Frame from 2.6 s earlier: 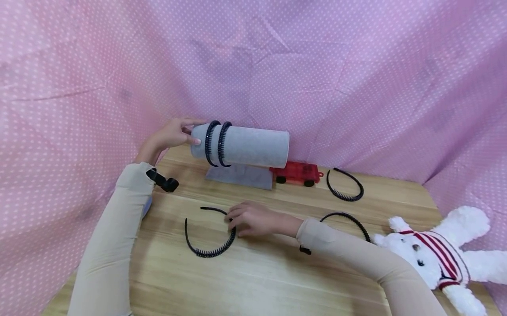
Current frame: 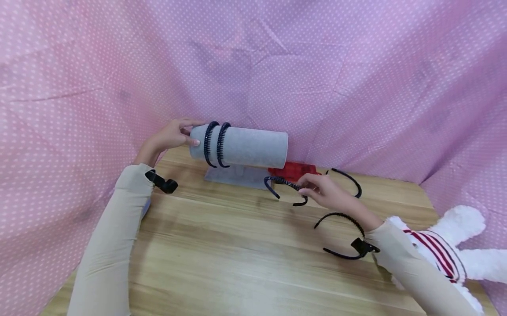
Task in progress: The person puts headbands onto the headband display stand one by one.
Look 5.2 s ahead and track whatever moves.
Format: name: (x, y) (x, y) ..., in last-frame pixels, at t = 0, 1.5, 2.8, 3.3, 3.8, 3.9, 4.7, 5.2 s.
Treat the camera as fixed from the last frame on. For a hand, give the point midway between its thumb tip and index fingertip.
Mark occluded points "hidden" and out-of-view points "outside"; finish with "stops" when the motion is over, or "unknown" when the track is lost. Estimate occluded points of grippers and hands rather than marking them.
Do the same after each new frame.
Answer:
black toothed headband: (286, 190) (291, 148) (284, 149) (274, 148) (264, 149) (261, 150) (240, 148) (231, 147)
right hand: (298, 192) (292, 151) (281, 142) (272, 142) (259, 141) (257, 141) (236, 137) (225, 136)

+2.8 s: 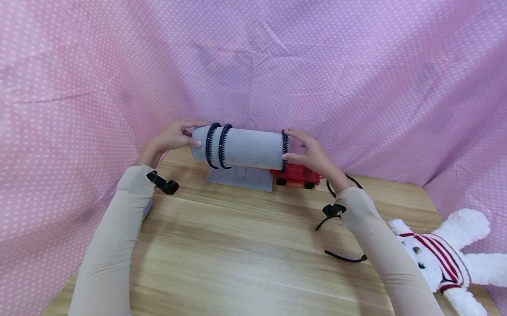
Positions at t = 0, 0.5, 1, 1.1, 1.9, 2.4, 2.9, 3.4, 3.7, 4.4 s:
black toothed headband: (285, 150) (276, 150) (265, 151) (263, 151) (242, 149) (232, 148) stops
right hand: (283, 144) (273, 143) (261, 142) (259, 142) (238, 138) (226, 137) (226, 136) (226, 135) (236, 138) (297, 157)

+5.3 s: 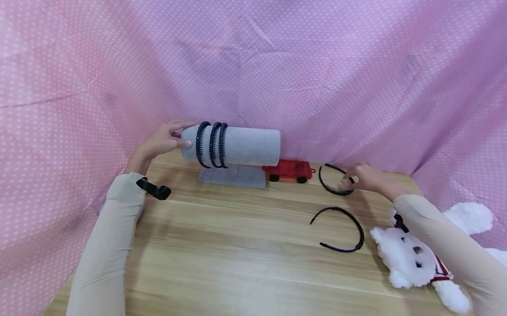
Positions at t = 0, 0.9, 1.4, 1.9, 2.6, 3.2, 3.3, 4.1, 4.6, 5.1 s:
black toothed headband: (337, 179) (335, 179) (333, 178) (329, 173) (331, 171) (329, 165) (325, 165) (290, 148) (278, 145) (279, 145)
right hand: (346, 184) (350, 192) (345, 193) (337, 185) (341, 178) (336, 167) (332, 165) (297, 147) (278, 143) (277, 142)

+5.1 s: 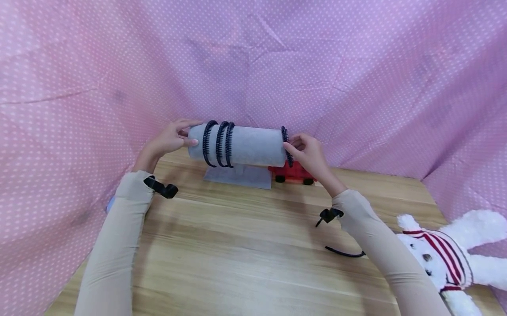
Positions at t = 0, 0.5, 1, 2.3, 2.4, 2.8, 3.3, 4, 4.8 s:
black toothed headband: (287, 146) (285, 147) (284, 147) (284, 147) (284, 147) (283, 146) (280, 147) (276, 148) (252, 147)
right hand: (284, 143) (283, 142) (282, 144) (282, 143) (282, 142) (282, 141) (277, 137) (273, 142) (248, 141)

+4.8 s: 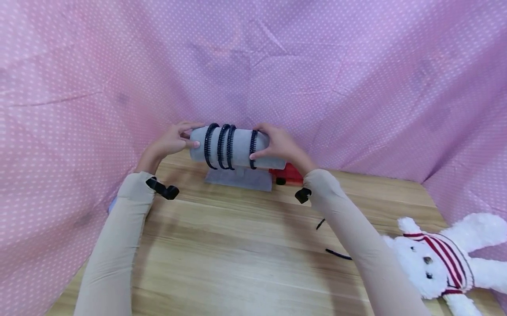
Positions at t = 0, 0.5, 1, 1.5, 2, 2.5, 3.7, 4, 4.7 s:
black toothed headband: (253, 149) (242, 148) stops
black toothed headband: (341, 237) (341, 237) (341, 237) (341, 237) (341, 237) (341, 237) (337, 217) (335, 217) (329, 211)
right hand: (249, 143) (236, 142) (233, 142) (249, 147) (297, 191) (340, 219) (349, 239) (354, 235) (341, 229)

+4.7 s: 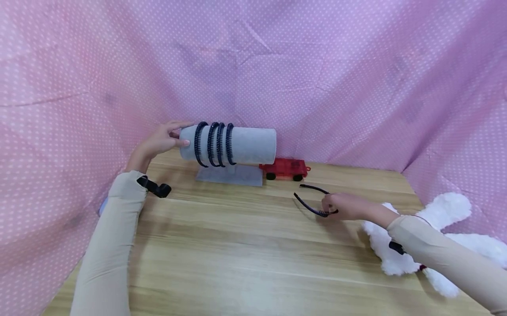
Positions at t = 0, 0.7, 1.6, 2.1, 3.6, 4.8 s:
black toothed headband: (316, 201) (303, 193) (305, 191) (299, 168) (272, 146) (272, 147)
right hand: (328, 219) (311, 209) (304, 189) (299, 162) (271, 134) (269, 141)

